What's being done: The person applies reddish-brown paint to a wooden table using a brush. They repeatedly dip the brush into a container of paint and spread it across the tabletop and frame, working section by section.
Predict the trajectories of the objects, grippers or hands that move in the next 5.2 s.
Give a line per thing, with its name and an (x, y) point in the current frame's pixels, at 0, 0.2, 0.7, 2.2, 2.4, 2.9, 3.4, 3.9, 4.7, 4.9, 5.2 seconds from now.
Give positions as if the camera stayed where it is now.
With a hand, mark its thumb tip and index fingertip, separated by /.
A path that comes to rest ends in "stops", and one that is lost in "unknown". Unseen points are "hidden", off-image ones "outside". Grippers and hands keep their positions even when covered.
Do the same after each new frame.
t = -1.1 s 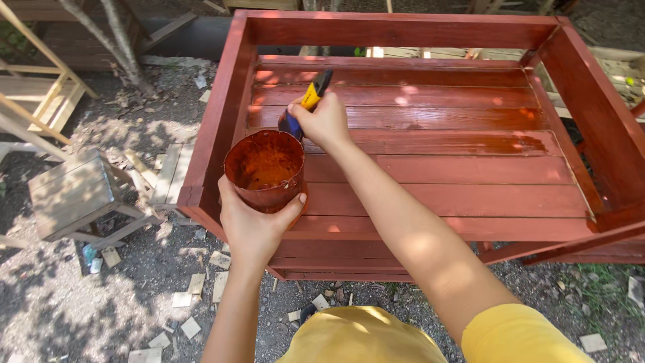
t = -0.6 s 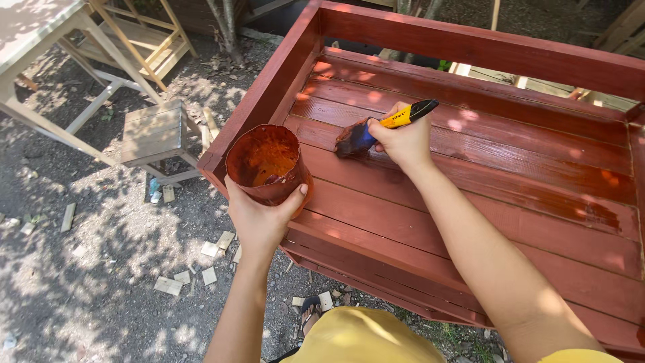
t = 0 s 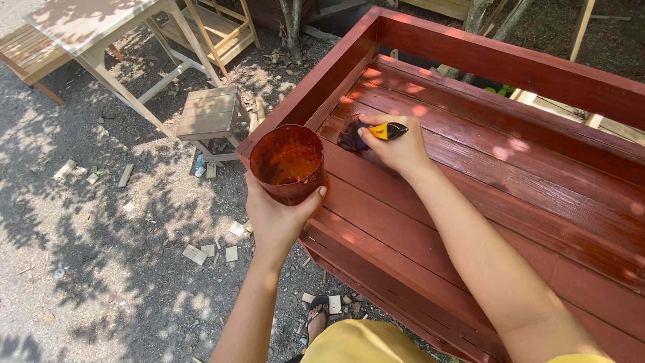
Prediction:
red paint-stained plastic cup: (289, 165) (295, 166) (294, 166) (324, 162) (314, 165) (317, 163) (302, 173) (348, 163) (509, 245) (535, 263) (557, 288)
paintbrush with yellow, blue and black handle: (371, 133) (341, 125) (345, 114) (526, 208) (437, 159) (448, 158) (350, 131) (449, 179) outside outside (614, 292)
left hand: (321, 187)/(272, 156) (328, 189)/(281, 156) (325, 189)/(279, 157) (354, 190)/(309, 148) (345, 194)/(301, 155) (346, 191)/(301, 154) (333, 200)/(290, 163) (374, 195)/(333, 148) (495, 283)/(490, 205) (515, 300)/(521, 218) (537, 337)/(562, 250)
right hand: (361, 130)/(363, 118) (329, 121)/(336, 105) (337, 107)/(343, 96) (505, 196)/(506, 189) (427, 153)/(431, 149) (435, 161)/(440, 145) (344, 138)/(344, 121) (439, 178)/(445, 164) outside outside (561, 285)/(573, 269)

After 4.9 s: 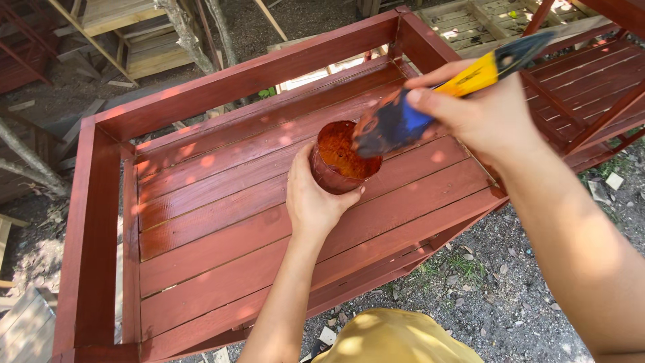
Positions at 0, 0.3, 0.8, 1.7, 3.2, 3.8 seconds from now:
red paint-stained plastic cup: (345, 158) (364, 159) (397, 135) (321, 149) (261, 172) (286, 167)
paintbrush with yellow, blue and black handle: (443, 94) (379, 134) (453, 139) (405, 164) (417, 148) (424, 108)
left hand: (360, 187)/(313, 142) (385, 193)/(345, 138) (409, 177)/(375, 112) (347, 177)/(291, 137) (299, 189)/(246, 171) (320, 190)/(261, 159)
right hand: (419, 99)/(415, 89) (361, 156)/(358, 142) (419, 148)/(417, 124) (411, 171)/(399, 150) (405, 152)/(403, 136) (419, 128)/(403, 114)

